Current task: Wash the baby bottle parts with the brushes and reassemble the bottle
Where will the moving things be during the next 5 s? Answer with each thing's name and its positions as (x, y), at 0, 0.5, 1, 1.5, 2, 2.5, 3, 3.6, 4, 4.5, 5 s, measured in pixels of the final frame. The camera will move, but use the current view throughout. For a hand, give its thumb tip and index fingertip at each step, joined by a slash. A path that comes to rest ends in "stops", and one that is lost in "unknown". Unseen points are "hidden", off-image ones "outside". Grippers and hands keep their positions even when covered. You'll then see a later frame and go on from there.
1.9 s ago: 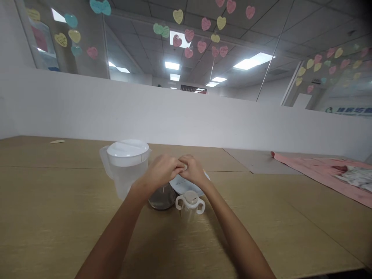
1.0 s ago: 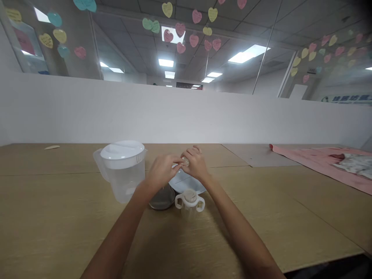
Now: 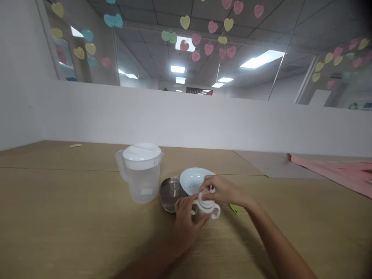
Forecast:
silicone nipple with weighted straw: (203, 182) (206, 193) (205, 193) (206, 193) (207, 193) (207, 193) (206, 193) (207, 193) stops
left hand: (207, 215)/(199, 196) (206, 213)/(201, 195) (205, 214)/(199, 193) (204, 213)/(199, 196) (206, 213)/(201, 197) (206, 213)/(202, 196) (205, 214)/(200, 193) (204, 213)/(199, 194) (205, 216)/(201, 196) (201, 209)/(200, 193) (206, 214)/(205, 195)
right hand: (201, 193)/(201, 191) (205, 203)/(205, 192) (204, 203)/(201, 193) (211, 198)/(206, 187) (214, 207)/(213, 195) (216, 209)/(218, 199) (212, 201)/(213, 186) (201, 202)/(206, 195) (201, 202)/(206, 194) (207, 202)/(200, 190) (210, 202)/(202, 195)

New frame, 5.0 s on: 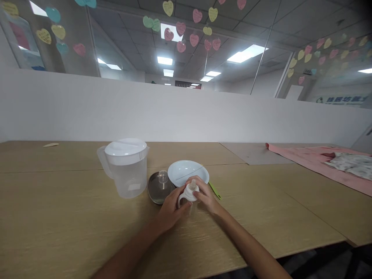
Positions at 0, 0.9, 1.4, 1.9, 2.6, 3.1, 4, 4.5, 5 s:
clear dome bottle cap: (163, 178) (162, 177) (161, 176) (160, 182) (190, 182) (190, 186) stops
left hand: (191, 202)/(190, 186) (170, 187)/(168, 174) (171, 191)/(168, 176) (165, 182)/(159, 172) (191, 195)/(194, 182) (190, 195)/(193, 183) (188, 193)/(193, 182) (188, 194)/(191, 182) (189, 199)/(190, 183)
right hand: (193, 191)/(186, 186) (187, 193)/(187, 183) (187, 194)/(187, 183) (187, 194)/(188, 181) (186, 196)/(192, 174) (187, 193)/(190, 178) (187, 191)/(189, 177) (185, 192)/(189, 177) (189, 191)/(188, 178)

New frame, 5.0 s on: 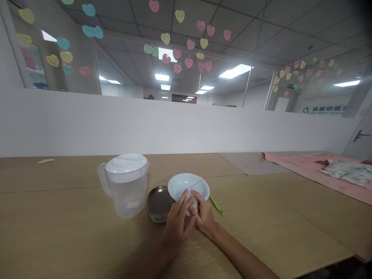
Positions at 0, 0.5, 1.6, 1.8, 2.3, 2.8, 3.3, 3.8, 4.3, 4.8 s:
white screw collar ring: (192, 208) (192, 206) (193, 207) (193, 208) (194, 206) (193, 207) (195, 205) (195, 205) (194, 204) (195, 199)
clear dome bottle cap: (191, 201) (193, 199) (196, 200) (196, 198) (203, 192) (196, 194) (187, 194) stops
right hand: (191, 207)/(190, 193) (191, 207)/(194, 188) (195, 202)/(195, 189) (197, 203)/(197, 189) (202, 192)/(200, 182) (199, 196)/(194, 197) (189, 209)/(191, 204) (206, 196)/(202, 183) (204, 201)/(200, 187) (196, 209)/(196, 192)

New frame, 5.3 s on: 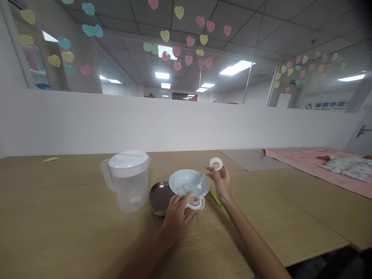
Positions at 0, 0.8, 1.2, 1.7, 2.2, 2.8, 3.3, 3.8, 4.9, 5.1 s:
white screw collar ring: (216, 164) (202, 173) (200, 177) (202, 176) (199, 181) (206, 175) (201, 186) (201, 184) (198, 189) (198, 189)
silicone nipple with weighted straw: (209, 170) (200, 178) (197, 178) (197, 175) (195, 181) (180, 176) (181, 190) hidden hidden hidden
translucent pitcher with white lid: (130, 180) (130, 180) (130, 180) (130, 180) (130, 180) (130, 180) (130, 180) (132, 177) (149, 175) (149, 177)
left hand: (198, 212)/(193, 193) (197, 212)/(193, 194) (198, 212)/(194, 193) (195, 200)/(189, 182) (194, 173)/(200, 178) (180, 171)/(182, 176) (183, 187)/(181, 188) (151, 185)/(138, 176) (158, 188)/(138, 174) (157, 189)/(141, 174)
right hand: (212, 169)/(215, 164) (201, 177)/(202, 167) (198, 180)/(199, 173) (197, 179)/(198, 173) (198, 188)/(193, 177) (202, 177)/(202, 170) (197, 185)/(199, 184) (202, 184)/(202, 179) stops

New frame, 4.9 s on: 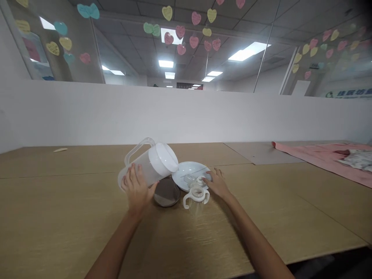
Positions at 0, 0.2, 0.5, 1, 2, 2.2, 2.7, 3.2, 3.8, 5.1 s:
translucent pitcher with white lid: (149, 167) (150, 168) (153, 170) (168, 174) (135, 171) stops
yellow sponge brush with green handle: hidden hidden hidden hidden hidden hidden hidden hidden (214, 192) (208, 164)
left hand: (159, 179)/(139, 165) (159, 180)/(142, 166) (159, 183)/(147, 168) (165, 190)/(153, 173) (149, 176)/(116, 173) (148, 176)/(116, 173) (176, 185)/(179, 180) (201, 180)/(195, 187) (189, 183)/(188, 185) (183, 152)/(191, 153)
right hand: (204, 178)/(207, 173) (205, 178)/(207, 174) (206, 177)/(208, 173) (207, 176)/(208, 173) (207, 177)/(208, 174) (207, 176)/(208, 174) (215, 180)/(216, 183) (208, 184)/(208, 183) (210, 183)/(210, 183) (215, 176)/(211, 169)

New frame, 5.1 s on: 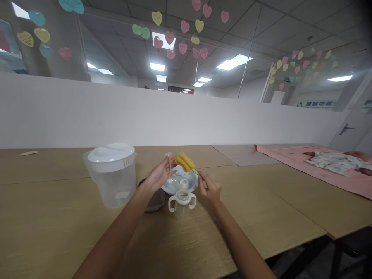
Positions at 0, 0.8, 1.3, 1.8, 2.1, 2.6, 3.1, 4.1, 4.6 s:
silicone nipple with weighted straw: (170, 161) (173, 165) (158, 178) (145, 191) (144, 196) (143, 206) stops
clear dome bottle cap: (173, 185) (173, 185) (173, 185) (173, 185) (173, 185) (172, 179) (168, 165) (167, 167) (151, 180)
yellow sponge brush with green handle: (192, 168) (195, 172) (196, 170) (192, 171) (192, 170) (191, 172) (188, 174) (188, 176) (195, 168)
left hand: (168, 157)/(176, 157) (178, 164)/(177, 172) (166, 174)/(161, 183) (152, 187)/(149, 192) (165, 177)/(163, 182) (173, 178)/(173, 180) (180, 168)/(171, 160) (170, 167)/(174, 158) (147, 186)/(155, 180)
right hand: (199, 180)/(196, 173) (202, 179)/(201, 177) (203, 178)/(201, 178) (200, 180)/(199, 181) (202, 179)/(199, 179) (200, 180)/(198, 180) (198, 183)/(194, 181) (200, 183)/(200, 180) (204, 178)/(203, 177)

